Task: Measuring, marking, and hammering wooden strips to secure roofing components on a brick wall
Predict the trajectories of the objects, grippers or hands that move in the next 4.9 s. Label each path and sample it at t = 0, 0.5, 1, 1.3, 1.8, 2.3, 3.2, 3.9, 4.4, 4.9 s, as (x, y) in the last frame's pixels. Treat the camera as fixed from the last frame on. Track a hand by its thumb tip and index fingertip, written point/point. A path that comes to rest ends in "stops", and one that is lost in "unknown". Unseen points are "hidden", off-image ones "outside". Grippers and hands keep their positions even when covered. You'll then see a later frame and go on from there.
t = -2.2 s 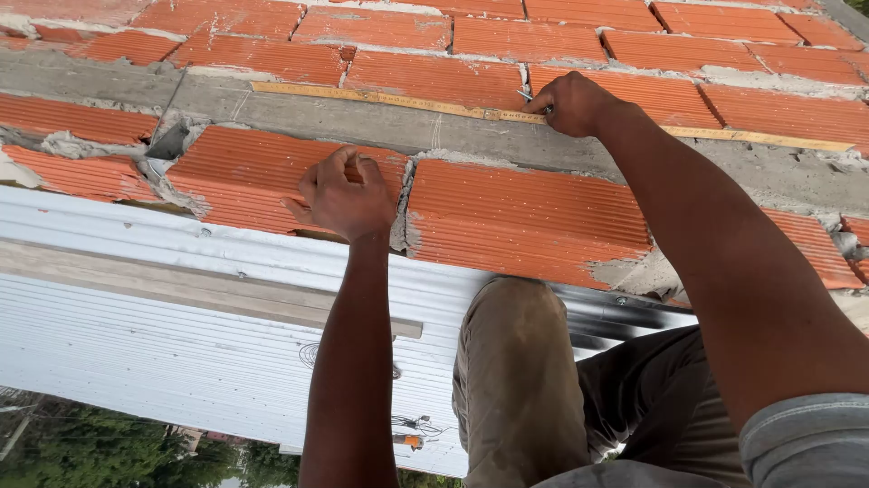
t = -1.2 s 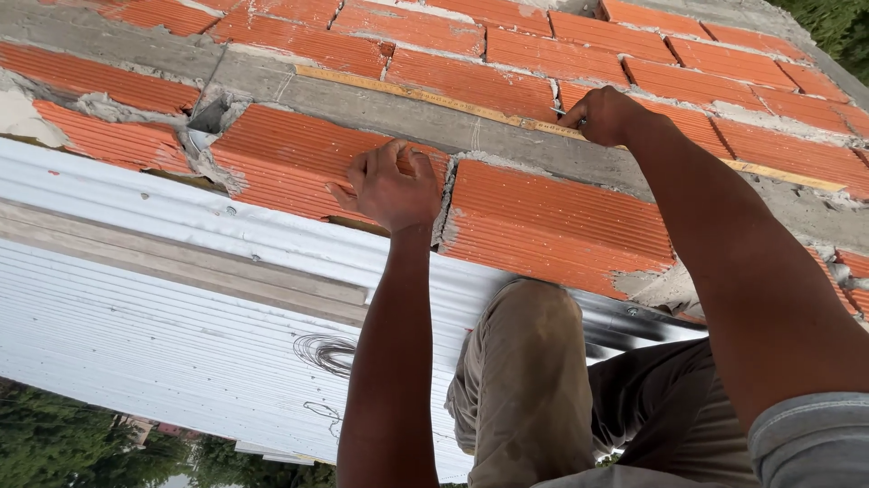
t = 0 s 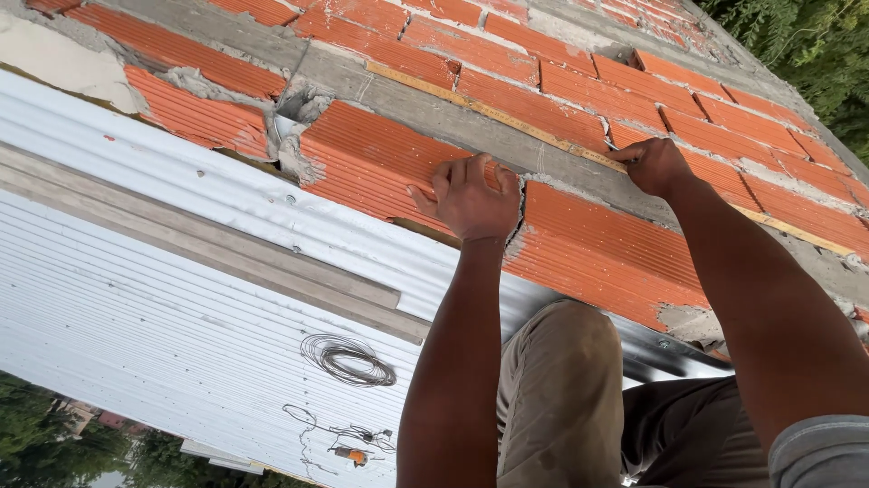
yellow wooden folding ruler: (618, 165) (619, 160) (616, 159) (624, 164) (620, 167) (605, 164) (611, 165) (627, 164) (624, 158) (677, 178)
metal nail: (612, 148) (619, 145) (621, 146) (622, 147) (624, 149) (615, 150) (617, 146) (624, 146) (626, 144) (682, 259)
left hand: (501, 172)/(492, 161) (492, 171)/(477, 161) (496, 169)/(483, 157) (495, 165)/(482, 153) (495, 171)/(483, 162) (499, 174)/(490, 163) (493, 171)/(488, 162) (487, 162)/(477, 152) stops
right hand: (628, 160)/(609, 149) (629, 164)/(616, 152) (630, 165)/(616, 152) (632, 164)/(617, 152) (634, 170)/(618, 159) (633, 168)/(611, 159) (641, 169)/(612, 162) (636, 158)/(619, 153) (636, 157)/(621, 152) (706, 189)/(683, 166)

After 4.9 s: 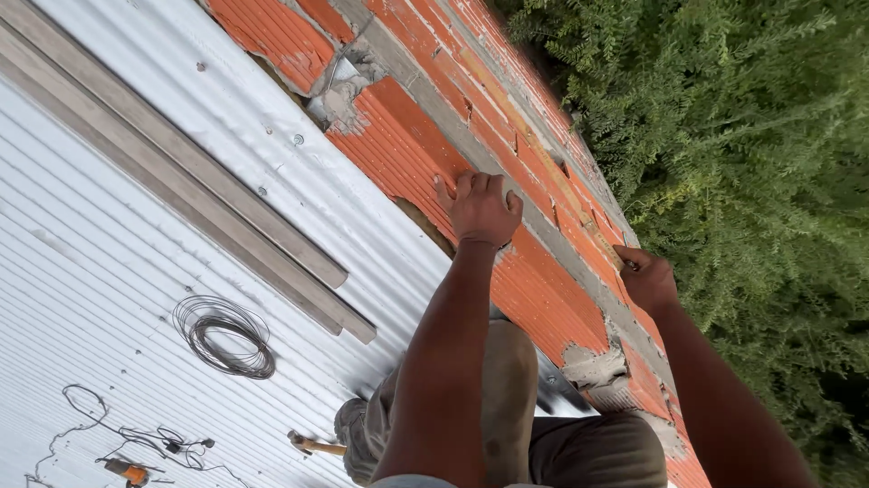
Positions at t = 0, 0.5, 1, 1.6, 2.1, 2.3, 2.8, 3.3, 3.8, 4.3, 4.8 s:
yellow wooden folding ruler: (611, 255) (666, 431) outside outside outside outside outside outside outside outside (604, 485)
metal nail: (585, 318) (606, 449) outside outside outside outside outside outside outside outside outside
left hand: (509, 191)/(500, 177) (516, 197)/(507, 183) (567, 320)/(566, 279) outside outside unknown
right hand: (627, 268)/(617, 248) (673, 455)/(676, 431) outside outside outside outside outside outside outside outside outside/(558, 487)

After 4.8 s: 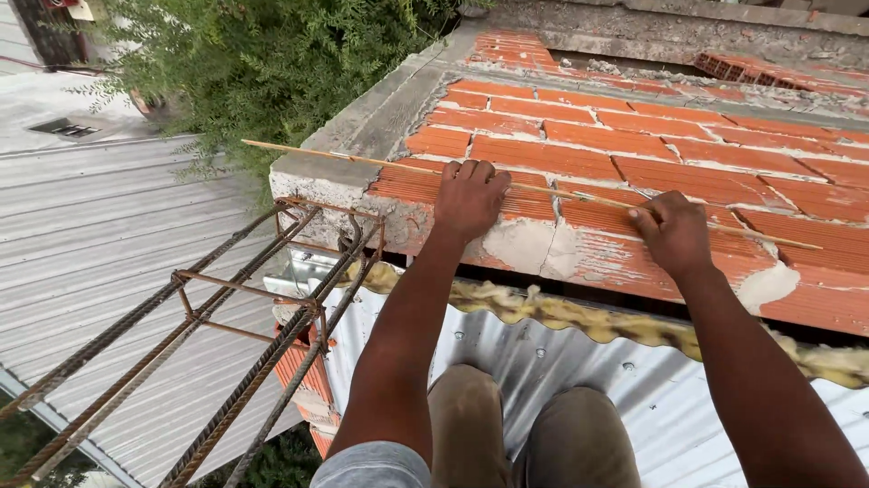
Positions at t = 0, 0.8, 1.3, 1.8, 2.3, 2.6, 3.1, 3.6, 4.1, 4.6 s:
yellow wooden folding ruler: (536, 188) (654, 182) (632, 178) (575, 199) (550, 202) (568, 209) (579, 208) (584, 213) (594, 213) (592, 209)
metal nail: (648, 197) (718, 193) (713, 192) (687, 202) (687, 203) (682, 212) (677, 206) (674, 208) (668, 212) (679, 199)
left hand: (505, 189)/(504, 180) (454, 187)/(454, 166) (470, 234)/(464, 207) (495, 187)/(478, 188) (351, 167)/(337, 152) (311, 157)/(268, 148) (285, 159)/(266, 154) (291, 149)/(264, 152) (519, 141)/(513, 123) (662, 236)/(655, 214)
right hand: (635, 211)/(642, 214) (699, 207)/(709, 217) (695, 208)/(707, 219) (672, 213)/(689, 221) (667, 212)/(691, 240) (662, 217)/(681, 230) (666, 216)/(670, 224) (659, 220)/(669, 229) (660, 221)/(664, 230) (662, 220)/(673, 230)

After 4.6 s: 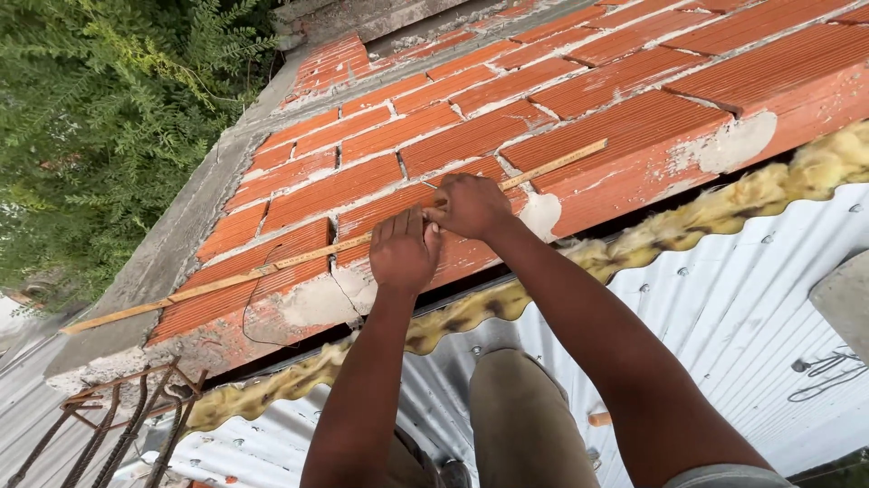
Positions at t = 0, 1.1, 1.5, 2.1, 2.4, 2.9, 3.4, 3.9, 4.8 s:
yellow wooden folding ruler: (360, 241) (361, 239) (353, 240) (354, 242) (353, 240) (357, 240) (356, 242) (358, 249) (380, 234)
metal nail: (430, 186) hidden hidden hidden hidden hidden (665, 205) (660, 214) (672, 216)
right hand: (426, 213)/(446, 213) (610, 131)/(621, 135) (614, 138)/(615, 148) (619, 142)/(633, 150) (633, 146)/(633, 160) (625, 146)/(634, 154) (668, 224)/(657, 219) (658, 231)/(652, 227) (671, 228)/(664, 226)

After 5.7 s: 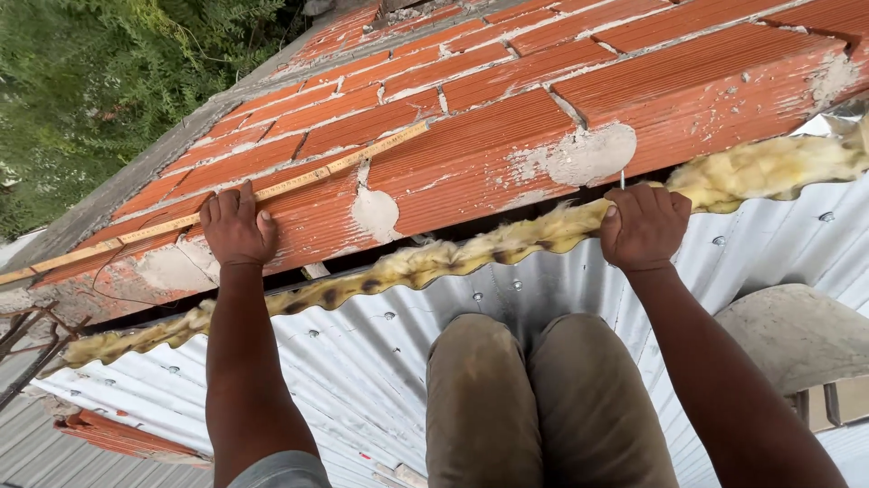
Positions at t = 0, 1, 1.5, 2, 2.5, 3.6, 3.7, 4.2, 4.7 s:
yellow wooden folding ruler: (204, 217) (524, 133) (520, 132) (503, 141) (467, 155) (455, 156) (460, 159) (462, 164) (475, 148)
metal nail: (623, 179) (622, 192) (623, 185) (713, 24) (701, 41) hidden hidden hidden (703, 35)
left hand: (266, 211)/(250, 180) (552, 132)/(546, 108) (566, 127)/(556, 111) (560, 124)/(553, 114) (459, 153)/(454, 149) (433, 167)/(422, 154) (420, 169)/(424, 158) (418, 177)/(426, 161) (431, 154)/(435, 153)
right hand: (615, 208)/(609, 200) (612, 216)/(608, 204) (616, 215)/(609, 199) (688, 55)/(691, 51) (687, 60)/(686, 65) unknown

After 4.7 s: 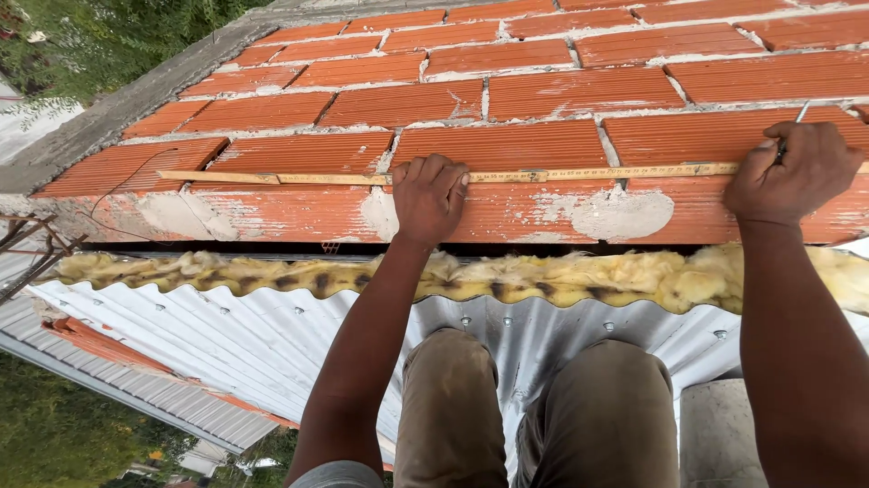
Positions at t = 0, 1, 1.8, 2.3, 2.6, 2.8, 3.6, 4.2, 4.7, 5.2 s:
yellow wooden folding ruler: (509, 176) (445, 183) (460, 183) (459, 181) (453, 183) (455, 183) (452, 185) (462, 183) stops
metal nail: (798, 118) outside outside hidden hidden hidden hidden outside (852, 207) (847, 202)
right hand: (772, 145)/(765, 138) outside outside outside outside outside outside outside (854, 217)/(853, 199) (859, 216)/(849, 200)

